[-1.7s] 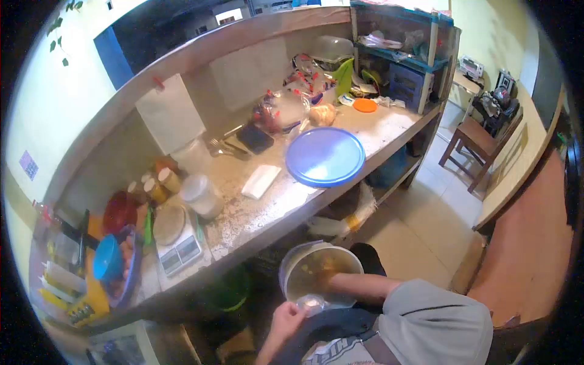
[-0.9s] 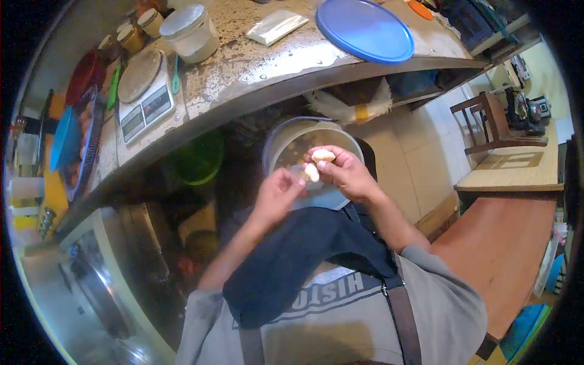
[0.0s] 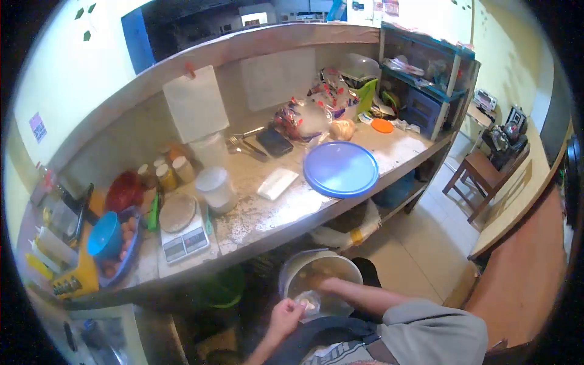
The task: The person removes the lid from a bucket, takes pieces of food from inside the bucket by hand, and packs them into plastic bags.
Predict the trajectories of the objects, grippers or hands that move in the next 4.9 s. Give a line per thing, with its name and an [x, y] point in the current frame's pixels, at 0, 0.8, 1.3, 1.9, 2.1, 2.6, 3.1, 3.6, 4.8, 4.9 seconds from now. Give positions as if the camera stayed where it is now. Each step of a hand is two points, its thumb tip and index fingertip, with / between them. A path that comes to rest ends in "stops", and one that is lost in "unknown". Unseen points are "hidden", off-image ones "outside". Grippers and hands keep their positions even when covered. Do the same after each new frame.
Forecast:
clear plastic bag of crackers: [308, 302] [310, 306] [313, 305] [313, 303] [312, 300] [313, 291] [313, 291] [311, 306] [312, 301] [313, 301]
left hand: [304, 302]/[298, 309] [307, 305]/[299, 312] [310, 305]/[303, 312] [309, 302]/[303, 308] [308, 300]/[303, 306] [313, 296]/[309, 296] [313, 297]/[310, 296] [307, 311]/[300, 317] [301, 303]/[304, 310] [302, 302]/[307, 309]
right hand: [313, 290]/[313, 288] [314, 295]/[314, 292] [318, 292]/[318, 290] [324, 295]/[324, 292] [322, 282]/[325, 280] [324, 282]/[322, 284] [321, 281]/[315, 278] [327, 275]/[323, 269] [324, 285]/[322, 277] [325, 286]/[323, 277]

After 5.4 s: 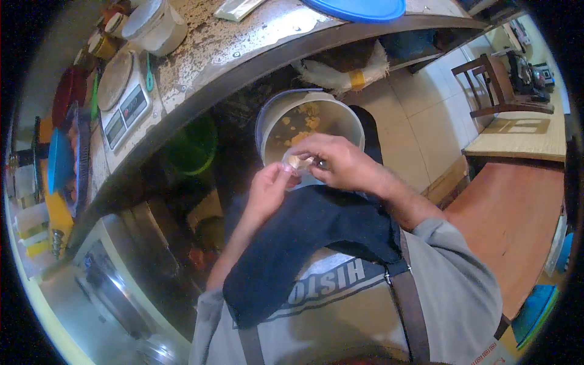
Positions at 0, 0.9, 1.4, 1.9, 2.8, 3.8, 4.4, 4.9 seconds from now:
clear plastic bag of crackers: [296, 164] [296, 173] [298, 174] [298, 161] [292, 174] [292, 173] [287, 168] [290, 175]
left hand: [287, 165]/[294, 171] [280, 189]/[282, 196] [280, 188]/[283, 193] [283, 166]/[288, 172] [277, 183]/[280, 187] [277, 181]/[280, 186] [273, 183]/[276, 187] [270, 191]/[273, 195]
right hand: [312, 163]/[298, 149] [289, 126]/[290, 122] [289, 144]/[289, 139] [313, 133]/[308, 126] [308, 121]/[307, 119] [300, 136]/[295, 126] [311, 127]/[307, 125] [290, 138]/[289, 134]

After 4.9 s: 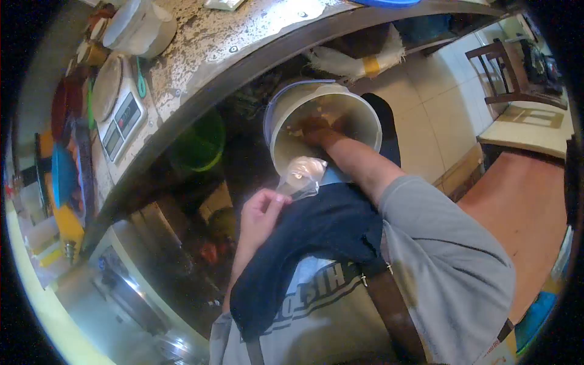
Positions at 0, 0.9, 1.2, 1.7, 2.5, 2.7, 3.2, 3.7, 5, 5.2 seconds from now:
clear plastic bag of crackers: [302, 176] [308, 166] [311, 152] [312, 161] [314, 149] [319, 129] [316, 131] [297, 128] [283, 163] [284, 167]
left hand: [281, 195]/[284, 198] [291, 172]/[294, 176] [302, 161]/[304, 166] [304, 156]/[308, 161] [248, 126]/[265, 104] [271, 104]/[306, 87] [295, 73]/[321, 84] [295, 93]/[304, 88] [266, 106]/[296, 123] [270, 114]/[295, 130]
right hand: [301, 129]/[299, 124] [322, 129]/[322, 123] [313, 143]/[313, 132] [320, 159]/[312, 147] [321, 140]/[323, 127] [319, 79]/[317, 71] [304, 89]/[298, 61] [262, 65]/[261, 49] [315, 122]/[314, 115] [311, 127]/[306, 115]

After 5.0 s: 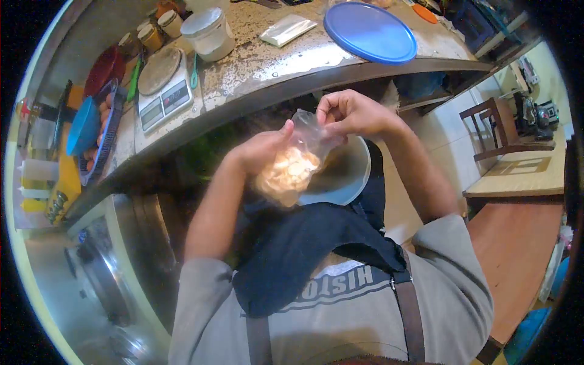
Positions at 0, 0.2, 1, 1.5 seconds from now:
clear plastic bag of crackers: [294, 162] [294, 166] [277, 175] [277, 181]
left hand: [289, 120]/[307, 140] [291, 126]/[305, 146] [277, 175]/[287, 150] [279, 175]/[288, 158]
right hand: [324, 131]/[323, 128] [321, 132]/[319, 126] [316, 125]/[313, 122] [307, 152]/[301, 150]

